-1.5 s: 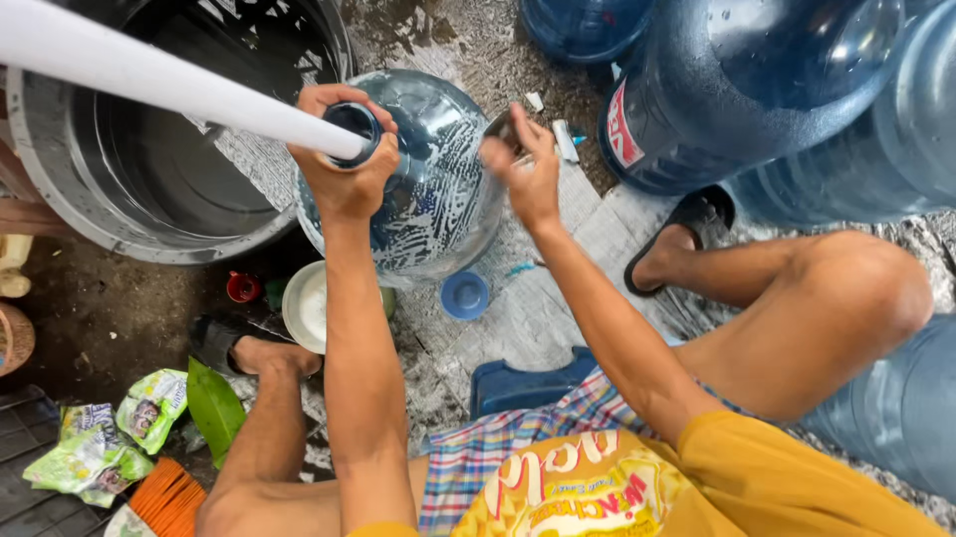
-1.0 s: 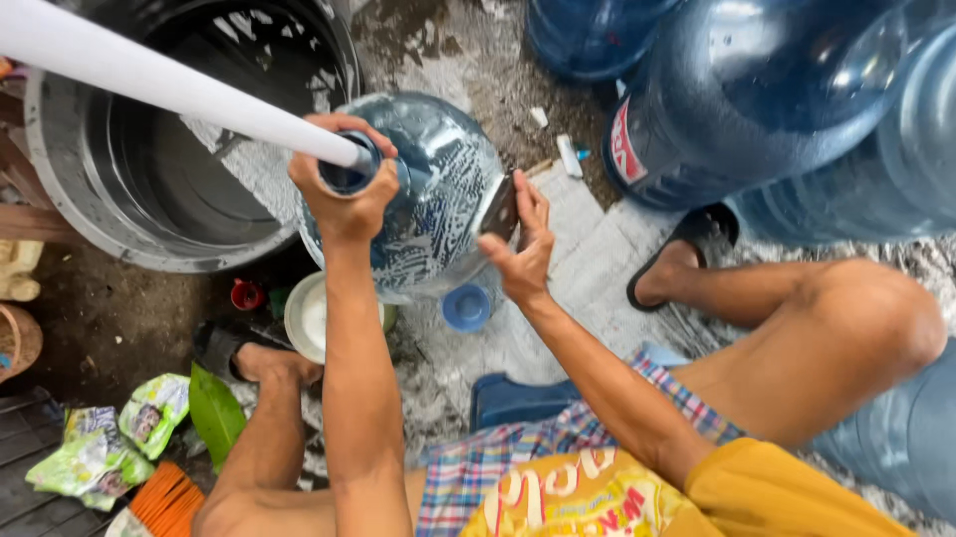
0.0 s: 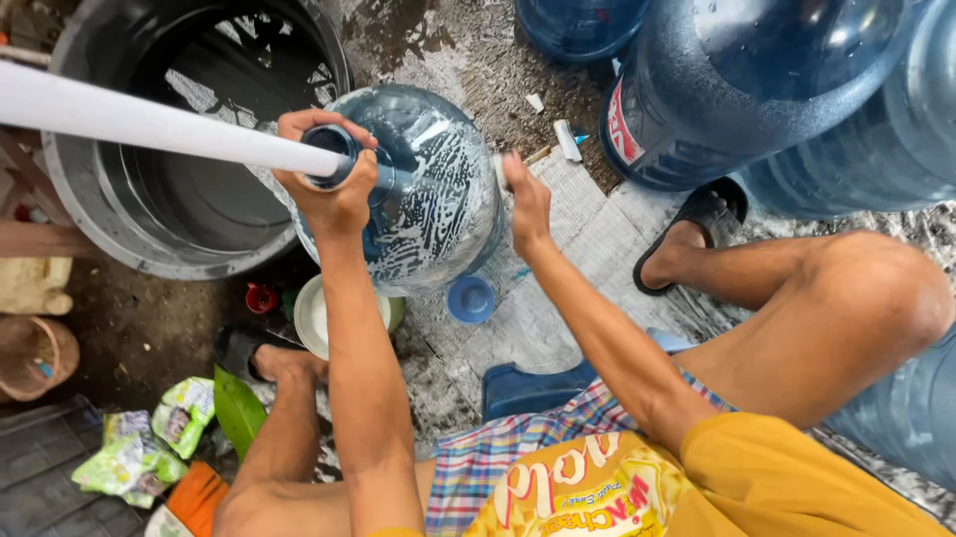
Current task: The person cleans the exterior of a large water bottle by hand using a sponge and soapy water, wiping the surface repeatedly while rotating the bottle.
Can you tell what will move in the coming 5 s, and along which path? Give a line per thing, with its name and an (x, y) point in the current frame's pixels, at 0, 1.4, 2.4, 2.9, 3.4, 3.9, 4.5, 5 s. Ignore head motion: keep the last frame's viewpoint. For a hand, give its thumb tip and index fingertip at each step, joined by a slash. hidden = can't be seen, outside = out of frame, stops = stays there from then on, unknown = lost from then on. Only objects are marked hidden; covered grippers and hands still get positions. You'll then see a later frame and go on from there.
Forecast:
large blue water bottle with a white pipe in its neck: (403, 189) (400, 188) (399, 173) (394, 203) (388, 206) (389, 199) (388, 196) (374, 192)
dark-backed scrubbing sponge: (502, 173) (463, 285) (484, 257) (496, 150) (470, 123) (498, 177) (386, 98) (505, 188)
left hand: (374, 146)/(342, 125) (370, 140)/(342, 126) (374, 130)/(342, 113) (374, 177)/(348, 147) (361, 160)/(334, 157) (365, 164)/(333, 163) (367, 173)/(335, 159) (363, 174)/(324, 155)
right hand: (512, 163)/(510, 149) (448, 293)/(462, 280) (462, 263)/(482, 243) (469, 152)/(515, 133) (435, 131)/(459, 149) (480, 193)/(490, 173) (352, 87)/(400, 105) (505, 190)/(495, 189)

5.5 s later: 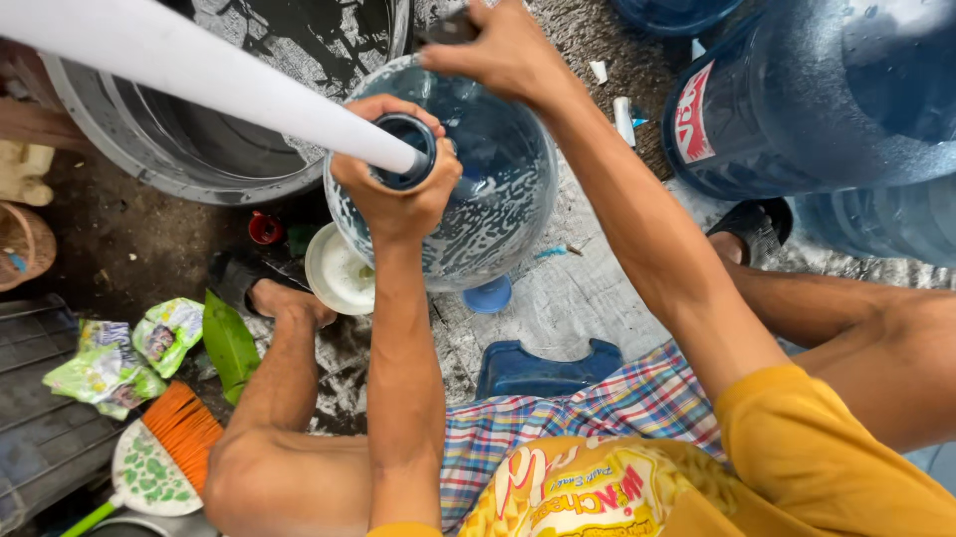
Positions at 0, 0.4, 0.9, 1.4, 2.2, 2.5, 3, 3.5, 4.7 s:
large blue water bottle with a white pipe in its neck: (445, 175) (437, 170) (444, 187) (447, 193) (455, 197) (455, 201) (452, 201) (447, 195) (452, 164)
dark-backed scrubbing sponge: (448, 30) (556, 158) (419, 63) (509, 107) (473, 105) (495, 59) (523, 65) (530, 160) (549, 113)
left hand: (449, 140)/(425, 123) (452, 137)/(404, 111) (449, 143)/(413, 122) (451, 151)/(418, 128) (450, 152)/(420, 136) (448, 153)/(414, 133) (450, 147)/(413, 130) (458, 157)/(437, 128) (483, 84)/(457, 94)
right hand: (427, 60)/(451, 52) (524, 201)/(574, 117) (384, 101)/(403, 40) (478, 141)/(516, 51) (460, 145)/(464, 55) (465, 86)/(490, 19) (497, 80)/(525, 26) (494, 196)/(535, 101) (513, 134)/(573, 56)

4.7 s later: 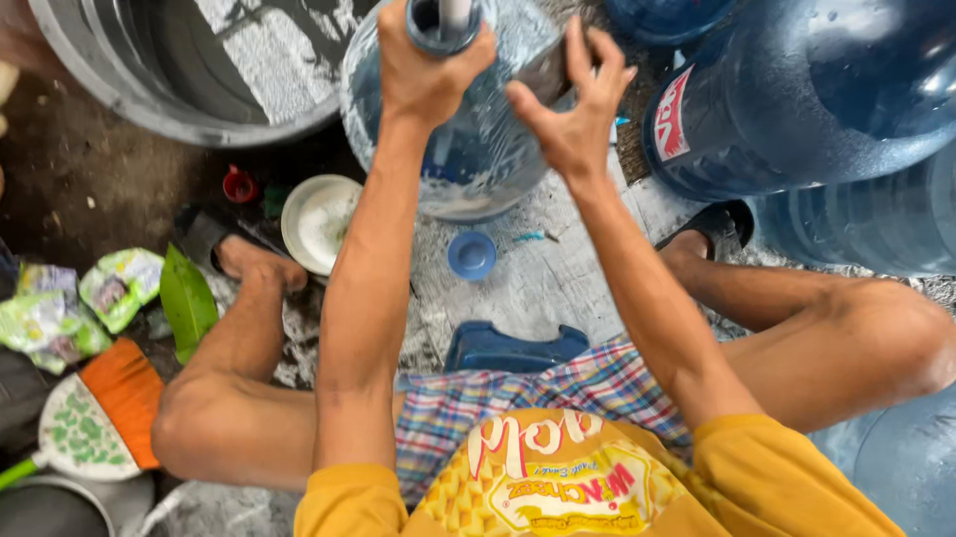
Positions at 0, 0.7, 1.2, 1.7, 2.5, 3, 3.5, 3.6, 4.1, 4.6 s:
large blue water bottle with a white pipe in its neck: (453, 101) (431, 133) (503, 121) (545, 131) (554, 115) (554, 120) (540, 121) (542, 120) (547, 119) (550, 117)
dark-backed scrubbing sponge: (547, 75) (483, 152) (336, 217) (356, 211) (350, 209) stops
left hand: (490, 23)/(465, 29) (506, 178)/(438, 140) (347, 222)/(320, 216) (370, 222)/(339, 212) (365, 217)/(332, 213) stops
right hand: (511, 91)/(573, 21) (525, 111)/(520, 47) outside outside outside outside outside outside outside outside/(724, 1)

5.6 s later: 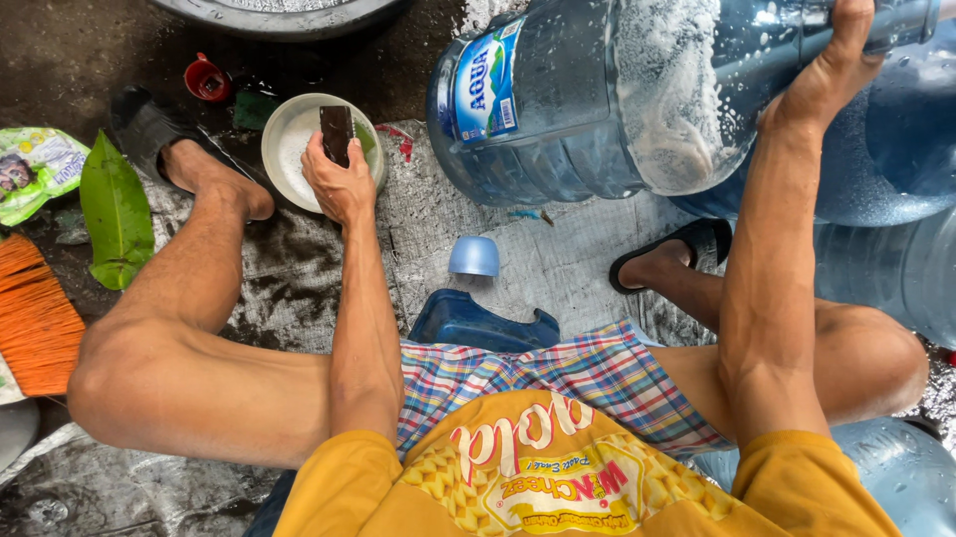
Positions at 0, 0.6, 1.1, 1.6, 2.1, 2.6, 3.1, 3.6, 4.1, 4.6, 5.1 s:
large blue water bottle with a white pipe in its neck: (600, 92) (599, 84) (584, 79) (569, 73) (589, 123) (601, 123) (616, 119) (615, 107) (607, 108) (589, 114) (593, 109)
dark-backed scrubbing sponge: (336, 133) (339, 132) (336, 130) (333, 132) (327, 134) (392, 131) (471, 75) (469, 71) (462, 44) (456, 68) (445, 63)
left hand: (352, 143)/(317, 135) (358, 142)/(322, 130) (356, 141)/(317, 130) (348, 140)/(313, 131) (344, 148)/(289, 130) (384, 126)/(356, 101) (482, 94)/(462, 51) (474, 70)/(441, 26) (474, 64)/(454, 46) (461, 75)/(439, 27) (459, 82)/(436, 35)

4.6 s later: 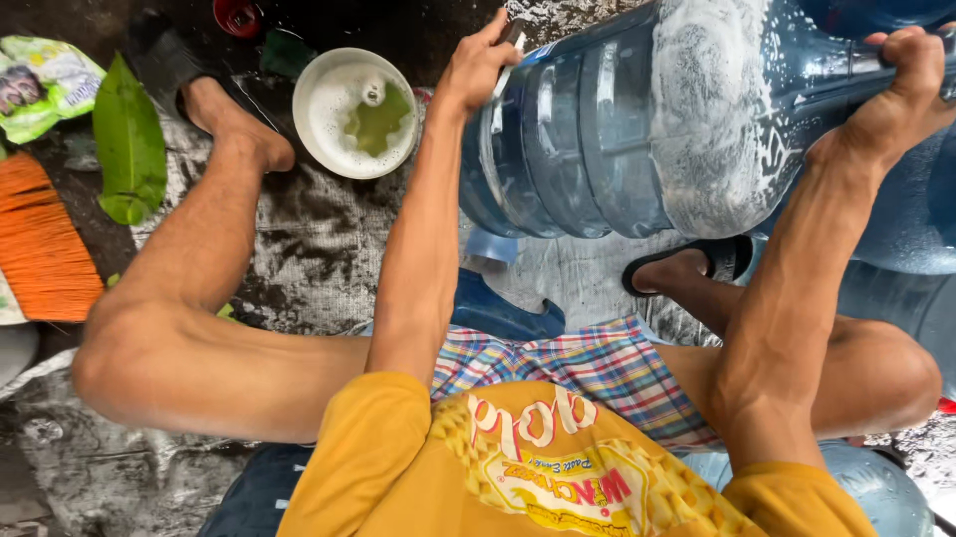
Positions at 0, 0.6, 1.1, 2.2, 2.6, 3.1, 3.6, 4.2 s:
large blue water bottle with a white pipe in its neck: (639, 119) (643, 114) (650, 101) (638, 123) (629, 123) (634, 108) (633, 100) (629, 95)
dark-backed scrubbing sponge: (508, 48) (497, 41) (493, 45) (561, 16) (517, 130) (558, 220) (581, 205) (547, 189)
left hand: (513, 57)/outside (509, 65)/(492, 9) (503, 73)/(468, 20) (568, 48)/(552, 23) (538, 137)/(506, 78) (580, 218)/(539, 185) (598, 206)/(568, 182) (560, 194)/(530, 167)
right hand: (904, 36)/(917, 61) (901, 19)/(892, 40) (907, 6)/(901, 41) (887, 37)/(892, 59) (882, 36)/(909, 40) (889, 28)/(896, 48) (888, 29)/(901, 54) (904, 28)/(915, 44)

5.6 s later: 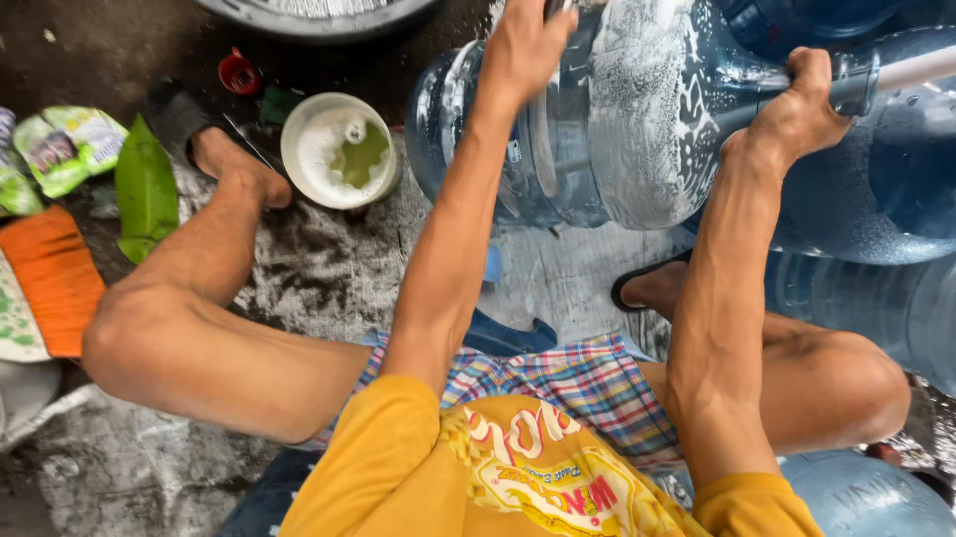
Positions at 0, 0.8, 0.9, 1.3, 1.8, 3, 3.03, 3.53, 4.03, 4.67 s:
large blue water bottle with a white pipe in its neck: (586, 122) (577, 136) (571, 145) (570, 145) (571, 130) (570, 143) (567, 143) (571, 113) (570, 98) (564, 100)
dark-backed scrubbing sponge: (556, 12) (523, 143) (513, 128) (517, 180) (529, 187) (487, 113) (492, 90) (526, 191) (551, 216) (547, 220)
left hand: (573, 31)/outside (538, 144)/(512, 86) (523, 123)/(498, 70) (532, 182)/(500, 128) (556, 193)/(516, 147) (513, 126)/(475, 71) (514, 106)/(482, 45) (553, 198)/(505, 168) (581, 222)/(544, 203) (571, 219)/(529, 196)
right hand: (795, 61)/(817, 87) (772, 70)/(804, 75) (771, 80)/(809, 74) (778, 77)/(815, 71) (778, 64)/(790, 87) (799, 100)/(819, 83) (802, 94)/(824, 78) (808, 11)/(801, 33) outside outside

